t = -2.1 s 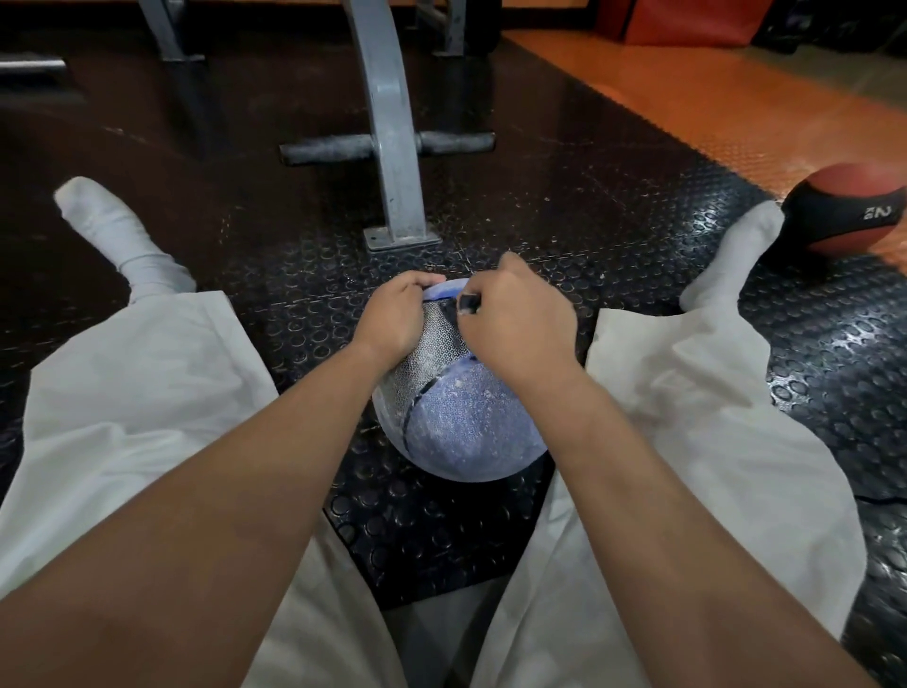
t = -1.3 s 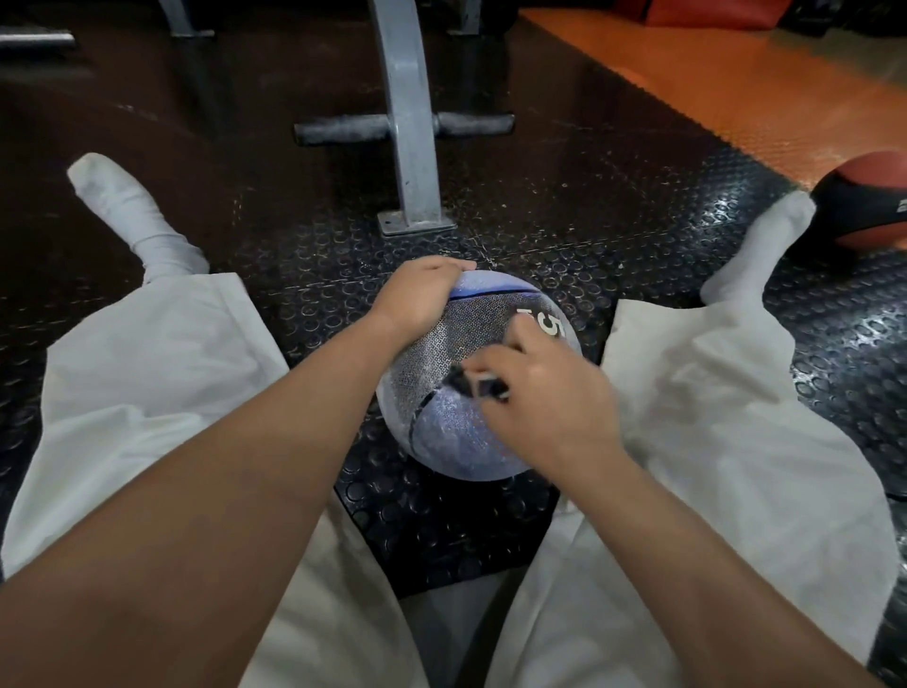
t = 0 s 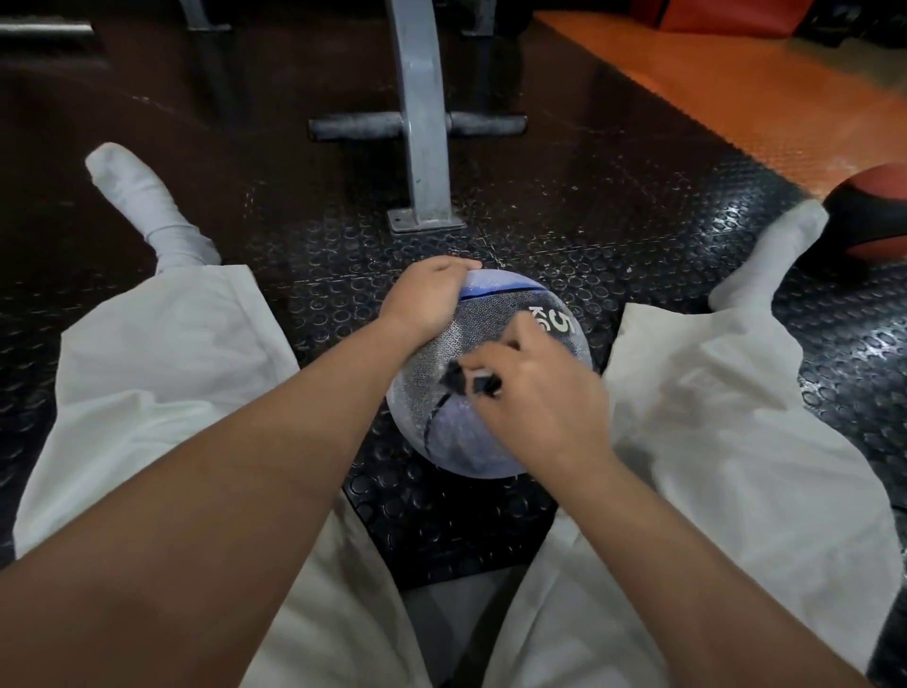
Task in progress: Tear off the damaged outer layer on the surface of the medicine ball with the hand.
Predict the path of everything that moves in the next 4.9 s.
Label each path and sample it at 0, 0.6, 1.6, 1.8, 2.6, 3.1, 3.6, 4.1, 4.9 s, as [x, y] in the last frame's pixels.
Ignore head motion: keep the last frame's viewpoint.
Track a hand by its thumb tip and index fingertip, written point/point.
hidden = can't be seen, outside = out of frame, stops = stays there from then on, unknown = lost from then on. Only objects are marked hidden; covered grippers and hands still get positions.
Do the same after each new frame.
blue and gray medicine ball: [488, 373] [494, 375] [487, 379] [490, 377] [491, 371] [517, 369] [518, 372] [515, 370] [510, 367]
black and gray cloth: [471, 380] [524, 339] [492, 310] [563, 299] [496, 282] [534, 276] [536, 281] [534, 301] [512, 309]
left hand: [458, 267]/[486, 267] [467, 264]/[498, 268] [462, 269]/[495, 273] [463, 263]/[497, 269] [507, 370]/[466, 262] [545, 374]/[510, 258] [543, 381]/[515, 260] [541, 379]/[512, 261] [531, 370]/[494, 262]
right hand: [468, 391]/[470, 370] [522, 338]/[513, 318] [470, 297]/[468, 297] [534, 285]/[533, 296] [487, 285]/[484, 263] [518, 267]/[516, 268] [497, 281]/[511, 277] [503, 295]/[514, 289] [509, 297]/[501, 287]

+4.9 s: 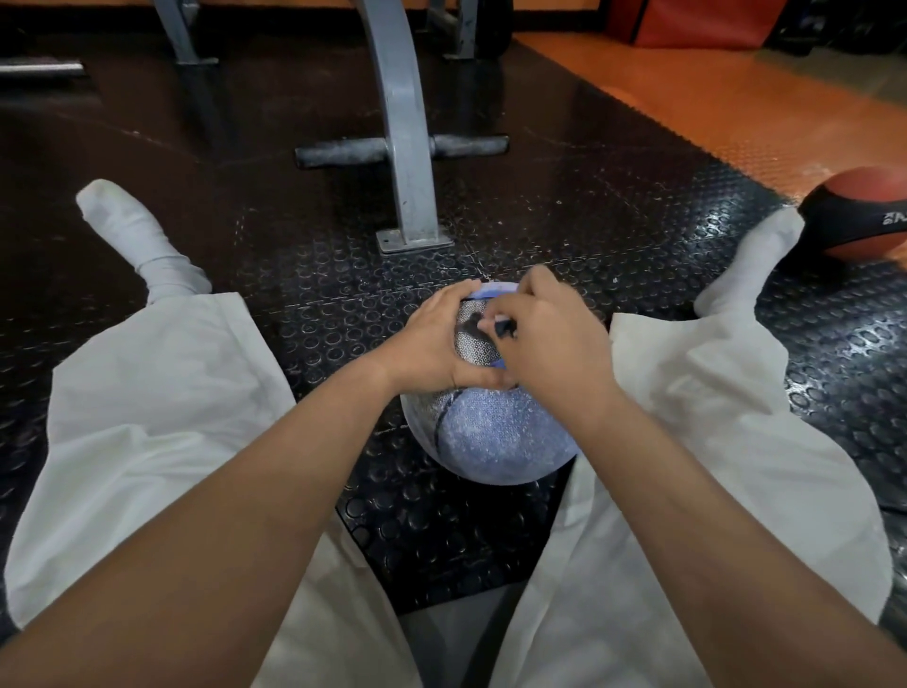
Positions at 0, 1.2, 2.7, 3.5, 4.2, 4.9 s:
blue and gray medicine ball: [499, 384] [503, 383] [503, 386] [495, 388] [479, 394] [499, 389]
black and gray cloth: [497, 328] [495, 362] [528, 297] [574, 313] [521, 308] [486, 302]
left hand: [518, 387]/[479, 282] [503, 393]/[478, 281] [506, 404]/[474, 288] [484, 409]/[455, 292] [455, 429]/[417, 309] [516, 382]/[468, 287]
right hand: [494, 316]/[486, 306] [485, 359]/[483, 344] [498, 291]/[497, 292] [541, 302]/[538, 306] [503, 293]/[497, 295] [466, 288]/[467, 283]

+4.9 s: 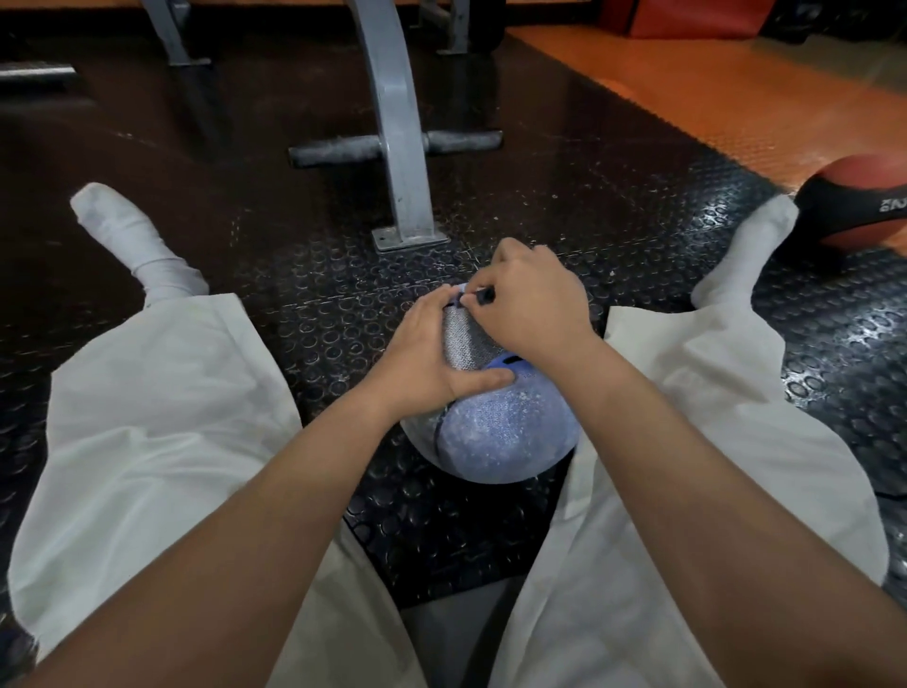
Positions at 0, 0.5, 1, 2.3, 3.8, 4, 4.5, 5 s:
black and gray cloth: [480, 296] [502, 287] [514, 293] [507, 337] [493, 317] [512, 332] [522, 350] [514, 350]
left hand: [511, 376]/[462, 283] [532, 380]/[479, 282] [531, 385]/[487, 282] [508, 368]/[477, 274] [518, 368]/[484, 281] [521, 376]/[491, 279] [523, 387]/[488, 277] [515, 385]/[477, 276]
right hand: [460, 283]/[461, 278] [485, 277]/[476, 276] [495, 300]/[479, 303] [488, 335]/[482, 341] [533, 328]/[489, 309] [515, 344]/[501, 327] [507, 348]/[499, 338] [503, 350]/[486, 342]

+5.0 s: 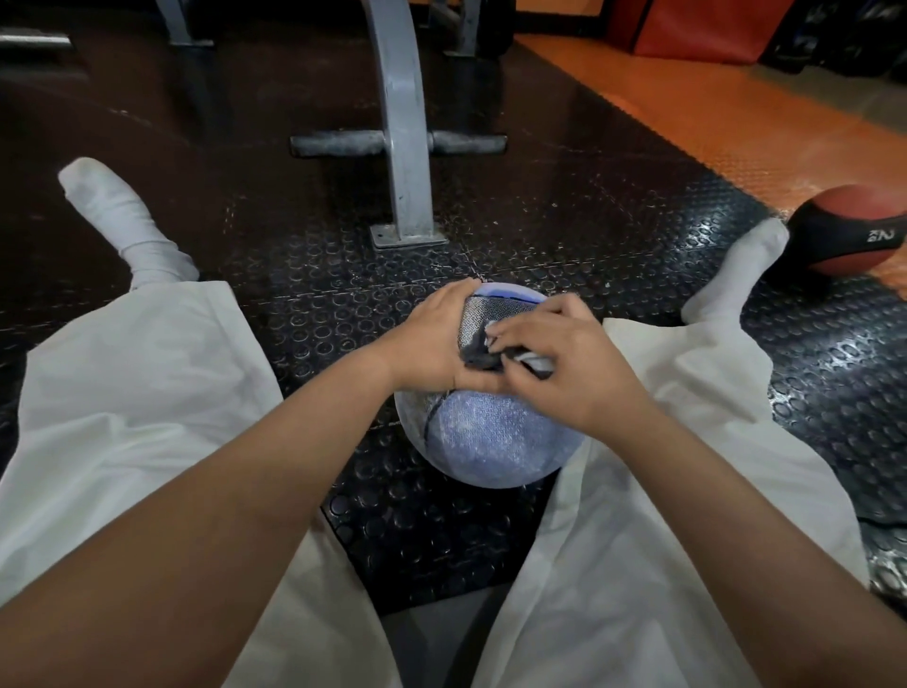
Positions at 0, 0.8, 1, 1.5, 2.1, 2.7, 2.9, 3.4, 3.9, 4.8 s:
blue and gray medicine ball: [492, 386] [495, 387] [489, 384] [490, 384] [490, 384] [491, 386] [497, 385] [497, 387] [502, 400] [504, 402]
black and gray cloth: [513, 356] [494, 305] [494, 351] [495, 343] [490, 346] [496, 367] [580, 354] [586, 338] [528, 328] [507, 314]
left hand: [511, 392]/[477, 279] [513, 401]/[478, 284] [500, 393]/[472, 282] [495, 394]/[471, 280] [492, 399]/[471, 280] [490, 406]/[469, 279] [501, 405]/[481, 280] [499, 410]/[474, 282] [513, 423]/[478, 290] [513, 422]/[481, 290]
right hand: [502, 356]/[485, 347] [485, 300]/[476, 291] [490, 356]/[473, 350] [493, 343]/[476, 341] [466, 344]/[472, 346] [472, 369]/[469, 371] [551, 341]/[549, 337] [560, 322]/[553, 319] [503, 327]/[515, 315] [499, 309]/[478, 298]

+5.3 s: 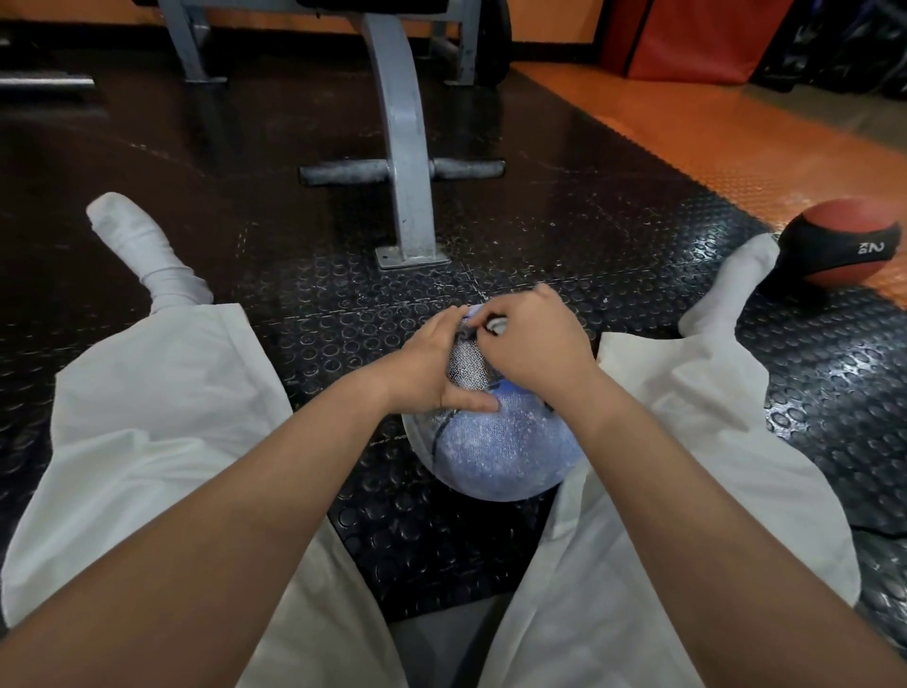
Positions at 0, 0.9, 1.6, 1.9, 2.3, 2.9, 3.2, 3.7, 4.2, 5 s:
black and gray cloth: [488, 325] [515, 367] [524, 350] [505, 311] [501, 325] [485, 321] [503, 366] [474, 325] [489, 310] [504, 363]
left hand: [503, 411]/[470, 305] [522, 396]/[475, 297] [530, 393]/[494, 295] [529, 389]/[487, 299] [522, 411]/[479, 307] [511, 404]/[463, 300] [507, 403]/[466, 296] [513, 401]/[464, 303] [520, 389]/[476, 298] [502, 393]/[471, 292]
right hand: [485, 324]/[464, 313] [509, 371]/[496, 354] [523, 354]/[505, 339] [509, 307]/[491, 300] [500, 324]/[480, 316] [486, 322]/[465, 303] [502, 377]/[481, 361] [466, 324]/[456, 315] [487, 309]/[473, 310] [492, 388]/[478, 372]

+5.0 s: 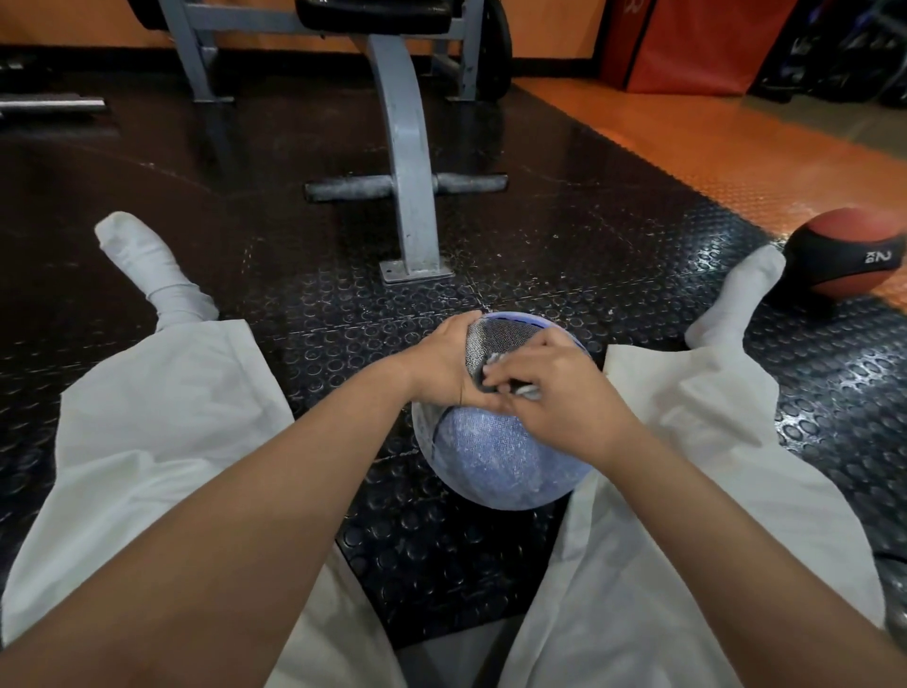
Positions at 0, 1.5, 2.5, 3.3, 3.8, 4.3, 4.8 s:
black and gray cloth: [512, 380] [528, 383] [524, 329] [487, 321] [489, 315] [592, 354] [568, 351]
left hand: [510, 410]/[477, 307] [528, 419]/[497, 307] [527, 425]/[485, 313] [518, 399]/[457, 319] [520, 387]/[461, 320] [508, 375]/[455, 318] [485, 386]/[438, 329]
right hand: [500, 405]/[485, 390] [512, 394]/[492, 385] [505, 330]/[495, 329] [472, 325]/[463, 327] [476, 320]/[467, 320] [565, 346]/[552, 341] [541, 344]/[540, 336]

